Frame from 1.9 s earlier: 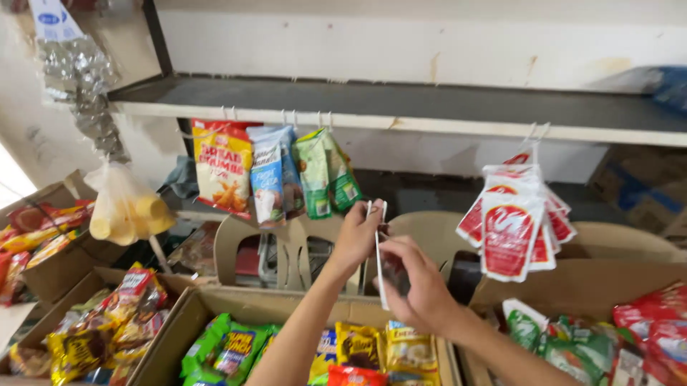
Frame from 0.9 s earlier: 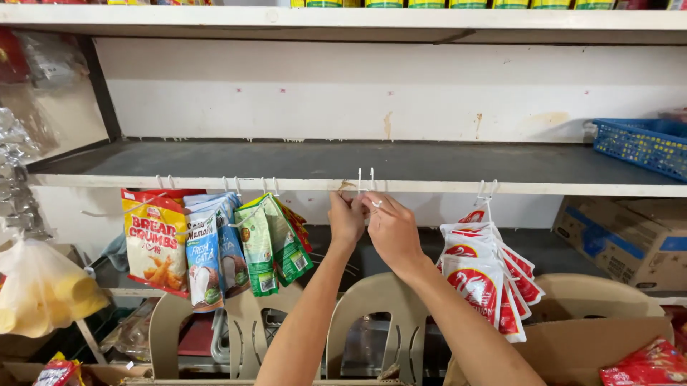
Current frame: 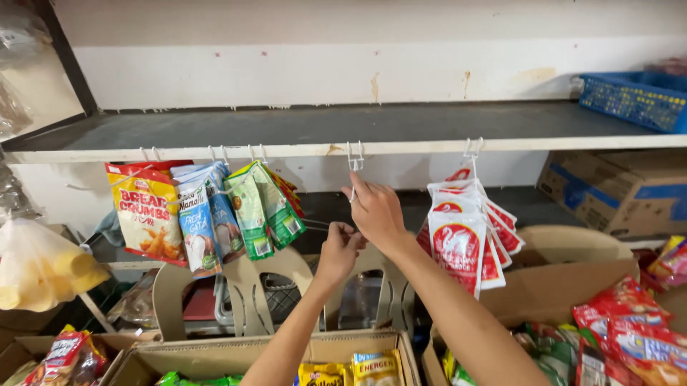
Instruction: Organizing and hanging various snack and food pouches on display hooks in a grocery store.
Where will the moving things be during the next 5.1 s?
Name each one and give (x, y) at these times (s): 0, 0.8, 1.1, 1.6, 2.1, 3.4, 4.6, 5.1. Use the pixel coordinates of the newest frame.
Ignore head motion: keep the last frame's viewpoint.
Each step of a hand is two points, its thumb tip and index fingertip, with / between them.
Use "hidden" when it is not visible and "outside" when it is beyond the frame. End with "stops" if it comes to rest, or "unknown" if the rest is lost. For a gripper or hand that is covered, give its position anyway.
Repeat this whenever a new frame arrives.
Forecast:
green pineapple tidbits pouch: hidden outside outside outside outside outside (299, 239) (313, 221)
left hand: (358, 235)/(350, 233) (340, 299)/(334, 288) (334, 308)/(327, 297) (373, 327)/(366, 312) (536, 374)/(531, 355) (414, 346)/(415, 346) (296, 203)/(298, 215) (313, 218)/(289, 208)
right hand: (347, 190)/(351, 174) (337, 186)/(341, 178) (336, 190)/(339, 174) (436, 315)/(433, 294) (560, 336)/(553, 327) (455, 338)/(459, 322) (311, 233)/(337, 186) (325, 227)/(339, 185)

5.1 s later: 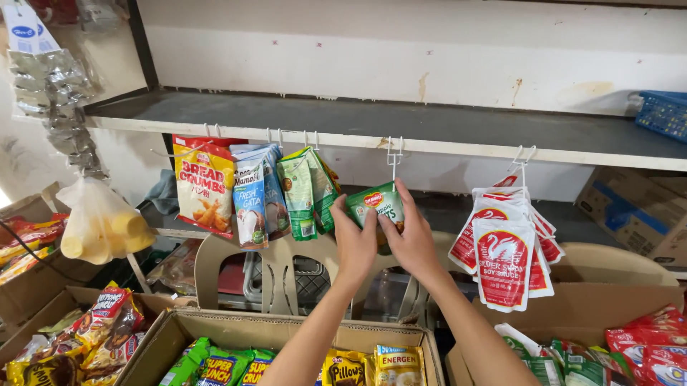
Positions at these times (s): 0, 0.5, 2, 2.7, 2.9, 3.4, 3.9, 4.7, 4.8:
green pineapple tidbits pouch: (378, 210) (383, 180) (386, 171) stops
green pineapple tidbits pouch: hidden hidden outside outside outside (553, 374) (547, 377) (412, 309) (402, 298)
left hand: (369, 208)/(345, 196) (389, 229)/(388, 191) (522, 378)/(550, 363) (520, 385)/(552, 371) outside/(552, 368) outside/(537, 367) (535, 368)/(530, 360) (392, 287)/(395, 286) (381, 277)/(383, 274)
right hand: (382, 218)/(400, 179) (387, 185)/(405, 149) (591, 383)/(581, 371) outside outside (569, 371)/(568, 368) (557, 385)/(552, 365) (434, 285)/(423, 285) (421, 276)/(413, 278)

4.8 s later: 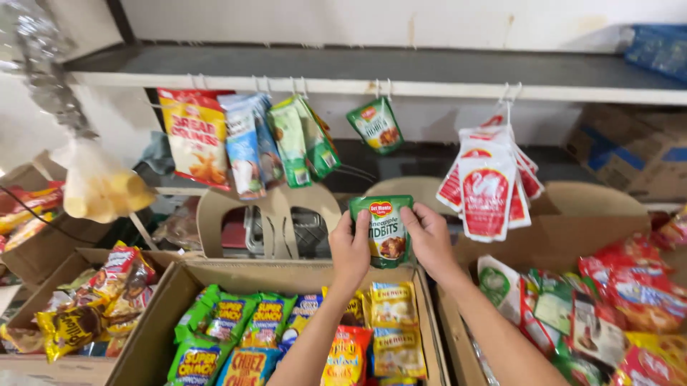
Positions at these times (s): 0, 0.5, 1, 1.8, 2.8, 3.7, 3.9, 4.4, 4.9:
green pineapple tidbits pouch: (384, 229) (364, 172) (359, 163) (364, 135) (368, 125) stops
green pineapple tidbits pouch: (552, 305) hidden hidden hidden hidden (544, 299) (541, 294) stops
left hand: (364, 211)/(367, 210) (341, 158)/(334, 139) (337, 147)/(327, 131) (358, 137)/(349, 117) (388, 210)/(373, 176) (524, 318)/(533, 305) (529, 322)/(536, 301) (526, 314)/(535, 302) (520, 313)/(530, 297)
right hand: (402, 211)/(396, 214) (376, 160)/(384, 131) (366, 144)/(373, 119) (373, 151)/(381, 126) (395, 206)/(395, 170) (565, 288)/(560, 279) (558, 301)/(556, 282) (549, 327)/(545, 280) (545, 316)/(540, 299)

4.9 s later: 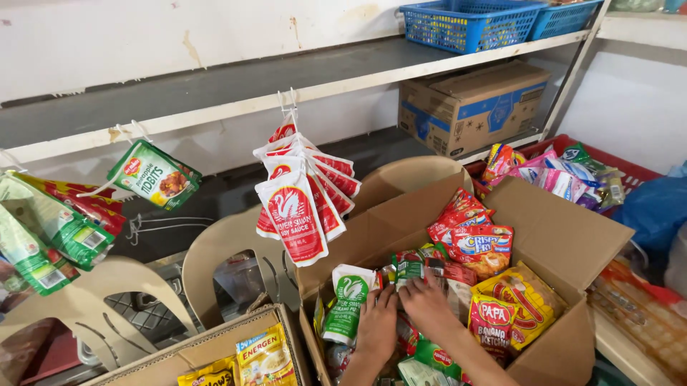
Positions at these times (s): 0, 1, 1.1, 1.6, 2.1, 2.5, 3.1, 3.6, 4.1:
green pineapple tidbits pouch: (411, 272) (397, 301) (381, 311) (265, 323) (146, 298) (103, 260) (113, 241) (125, 196) (138, 173)
left hand: (391, 314)/(395, 294) (386, 290)/(381, 285) (370, 285)/(365, 283) (246, 321)/(240, 308) (137, 298)/(130, 288) (90, 258)/(85, 246) (102, 241)/(97, 230) (163, 226)/(124, 193) (185, 231)/(164, 183)
right hand: (414, 306)/(406, 290) (409, 285)/(404, 269) (402, 287)/(397, 280) (287, 286)/(285, 287) (153, 258)/(153, 225) (89, 223)/(77, 196) (99, 205)/(94, 184) (132, 165)/(123, 150) (162, 179)/(142, 138)

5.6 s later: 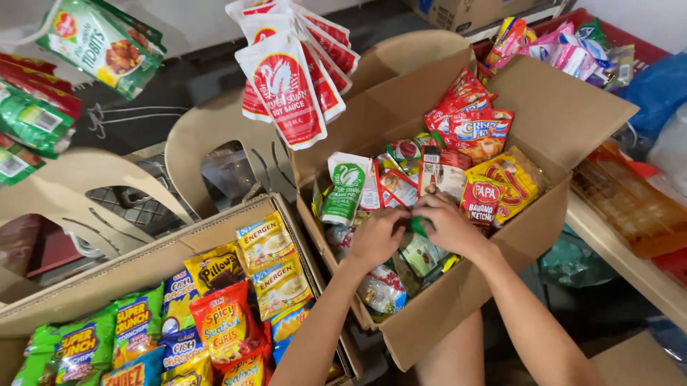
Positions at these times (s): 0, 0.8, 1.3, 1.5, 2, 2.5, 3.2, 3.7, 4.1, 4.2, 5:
green Original tomato sauce pouch: (419, 226) (421, 219) (394, 210) (368, 209) (272, 221) (185, 249) (52, 193) (59, 175) (29, 157) (27, 141) (84, 92)
left hand: (402, 228)/(408, 215) (395, 232)/(400, 211) (375, 238)/(379, 207) (346, 213)/(350, 206) (254, 199)/(262, 198) (183, 213)/(185, 207) (94, 204)/(37, 166) (25, 147)/(70, 154) outside/(38, 131) outside/(36, 110) (48, 75)/(80, 75)
right hand: (424, 226)/(414, 216) (420, 213)/(420, 208) (411, 182)/(413, 179) (388, 178)/(387, 178) (319, 184)/(314, 179) (202, 195)/(201, 189) (100, 144)/(99, 141) (74, 112)/(80, 116) (35, 87)/(53, 91) (32, 64)/(47, 71) (59, 26)/(79, 33)

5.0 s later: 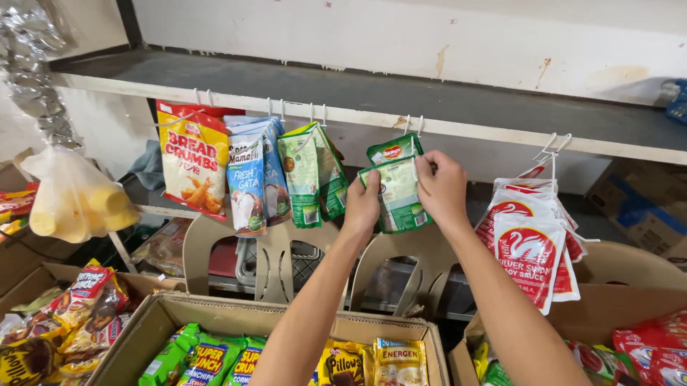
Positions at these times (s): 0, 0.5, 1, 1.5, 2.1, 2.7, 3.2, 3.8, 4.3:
green Original tomato sauce pouch: (397, 194) (399, 167) (403, 178) stops
left hand: (374, 172)/(385, 177) (378, 151)/(379, 160) (409, 240)/(394, 246) (555, 385)/(543, 377) outside outside outside outside (540, 383)/(521, 378)
right hand: (419, 157)/(420, 162) (413, 132)/(419, 144) (454, 188)/(463, 190) (623, 363)/(630, 363) outside outside outside outside outside/(550, 378)

